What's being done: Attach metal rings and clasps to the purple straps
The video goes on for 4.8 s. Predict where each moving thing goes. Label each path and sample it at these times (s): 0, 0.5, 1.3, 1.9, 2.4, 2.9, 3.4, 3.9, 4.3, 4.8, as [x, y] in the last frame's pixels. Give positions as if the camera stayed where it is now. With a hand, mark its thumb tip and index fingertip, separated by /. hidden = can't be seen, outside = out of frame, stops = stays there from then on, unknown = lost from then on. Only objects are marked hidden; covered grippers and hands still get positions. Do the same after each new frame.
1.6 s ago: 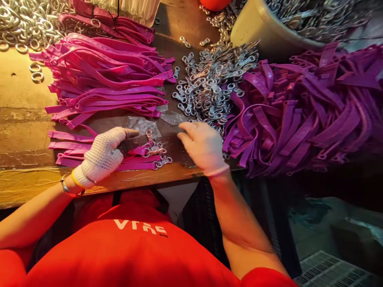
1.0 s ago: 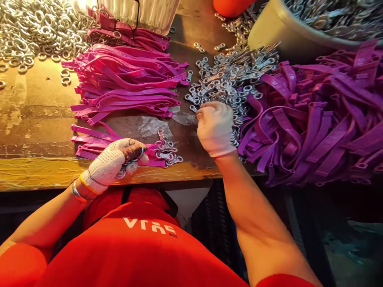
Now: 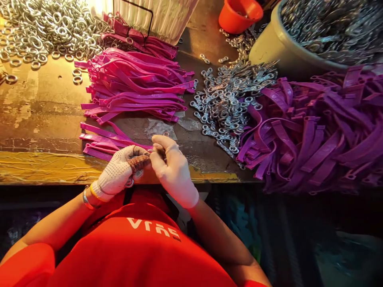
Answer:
magenta strap: hidden [139, 93] [140, 90] [142, 151] [146, 173] [149, 173] [148, 178] [131, 141] [149, 150] [149, 150]
handful of metal rings: [134, 175] [130, 158] [118, 140] [111, 128] [126, 165] hidden hidden hidden [131, 147] [132, 157]
silver metal clasp: [152, 153] [157, 136] [181, 89] [169, 183] [155, 142] [164, 146] [159, 156] [177, 142] [175, 147] hidden
silver metal clasp: hidden hidden hidden hidden hidden hidden hidden hidden [195, 102] [175, 124]
left hand: [153, 156]/[147, 162] [151, 133]/[146, 144] unknown
right hand: [154, 152]/[150, 139] [154, 139]/[152, 147] [182, 88]/[177, 99] [172, 181]/[169, 191] [154, 144]/[146, 138] [159, 148]/[156, 141] [151, 160]/[156, 157] [160, 155]/[171, 149] [194, 105]/[195, 101] [174, 128]/[168, 119]

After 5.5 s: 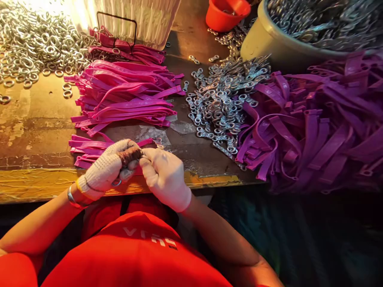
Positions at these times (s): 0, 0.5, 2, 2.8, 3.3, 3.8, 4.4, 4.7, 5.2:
magenta strap: hidden [124, 106] [117, 128] [127, 154] hidden hidden hidden hidden hidden
handful of metal rings: [121, 177] hidden hidden hidden [109, 161] [118, 175] [115, 186] [113, 193] hidden
silver metal clasp: [142, 155] [155, 154] [141, 159] [151, 157] [159, 153] hidden hidden hidden hidden
silver metal clasp: hidden hidden hidden hidden [194, 114] [185, 126] [155, 151] [132, 169] [124, 156]
left hand: [142, 148]/[137, 160] [179, 102]/[170, 109] [138, 164]/[139, 168] [112, 158]/[115, 161] [120, 132]/[131, 145] [137, 152]/[137, 166] [144, 169]/[137, 172] [131, 161]/[123, 175] [111, 145]/[115, 141]
right hand: [143, 157]/[141, 161] [153, 158]/[147, 149] [146, 157]/[144, 149] [145, 162]/[154, 157] [195, 117]/[200, 115] [186, 129]/[179, 125] [146, 165]/[140, 163] [133, 173]/[134, 172] [123, 155]/[130, 156]

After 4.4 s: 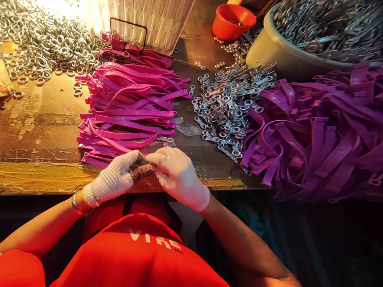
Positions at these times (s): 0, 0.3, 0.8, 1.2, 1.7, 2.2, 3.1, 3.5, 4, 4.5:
magenta strap: [123, 143] [123, 143] [123, 143] [114, 134] [115, 134] [113, 130] [116, 139] [109, 146] hidden hidden
handful of metal rings: [122, 181] [120, 187] hidden hidden hidden hidden hidden hidden [133, 155] [131, 168]
silver metal clasp: [162, 149] [139, 166] [130, 153] [139, 149] [151, 144] [164, 138] [160, 152] [156, 158] hidden hidden
silver metal clasp: hidden hidden hidden hidden hidden hidden hidden hidden [206, 137] [188, 138]
left hand: [152, 166]/[144, 169] [140, 158]/[131, 171] [119, 141]/[123, 138] [144, 136]/[147, 133] [143, 137]/[145, 135] [148, 139]/[155, 138] [159, 152]/[155, 160] [154, 158]/[152, 167] [144, 121]/[155, 139] [152, 147]/[152, 149]
right hand: [153, 163]/[147, 161] [140, 170]/[141, 169] [130, 152]/[136, 154] [144, 158]/[146, 160] [156, 144]/[157, 145] [167, 141]/[163, 134] [159, 156]/[159, 147] [159, 161]/[161, 160] [209, 138]/[207, 134] [190, 143]/[186, 134]

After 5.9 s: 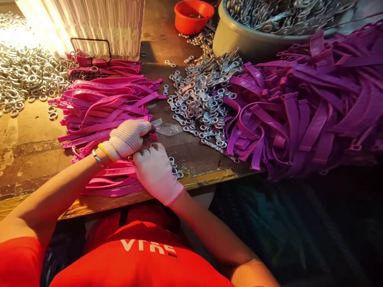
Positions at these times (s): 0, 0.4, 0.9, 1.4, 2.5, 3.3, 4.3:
magenta strap: [102, 141] [105, 139] [94, 144] [93, 160] [135, 168] hidden hidden
silver metal clasp: hidden hidden [137, 155] [145, 159] [167, 166] hidden hidden
silver metal clasp: hidden hidden hidden hidden [176, 116] [140, 150] [126, 170]
left hand: [146, 138]/[148, 136] [149, 142]/[151, 142] [137, 159]/[131, 168] [137, 161]/[136, 167] [124, 168]/[131, 167] [119, 161]/[126, 151] [125, 170]/[122, 182]
right hand: [135, 158]/[137, 160] [141, 162]/[139, 157] [144, 157]/[140, 157] [145, 164]/[141, 152] [176, 121]/[179, 116] [144, 153]/[138, 144] [128, 168]/[126, 166]

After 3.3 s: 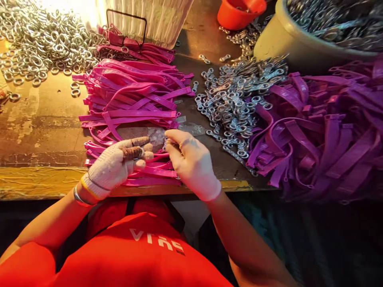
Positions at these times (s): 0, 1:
silver metal clasp: [165, 142] [149, 160]
left hand: [143, 149]/[149, 140] [152, 159]/[144, 170]
right hand: [169, 145]/[164, 135] [150, 158]/[147, 155]

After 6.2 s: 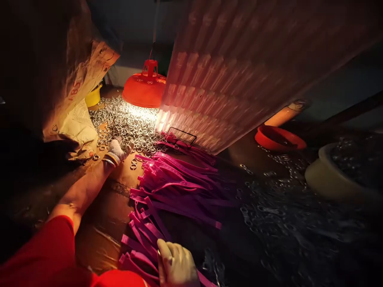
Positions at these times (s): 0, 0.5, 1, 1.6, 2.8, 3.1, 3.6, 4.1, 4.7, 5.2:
magenta strap: hidden hidden hidden hidden [175, 202] [176, 213] outside outside outside outside
handful of metal rings: hidden [128, 194] [156, 256] [172, 277] [176, 263] [178, 260] [157, 231] [174, 278] hidden hidden
silver metal clasp: hidden hidden hidden [199, 255] [209, 221] [213, 241] outside [194, 266] [198, 269] hidden
right hand: [165, 252]/[157, 242] [171, 248]/[167, 232] [170, 253]/[161, 241] [193, 258]/[190, 240] [211, 224]/[213, 227] [217, 242]/[215, 250] outside [200, 272]/[193, 268] [204, 276]/[198, 263] outside

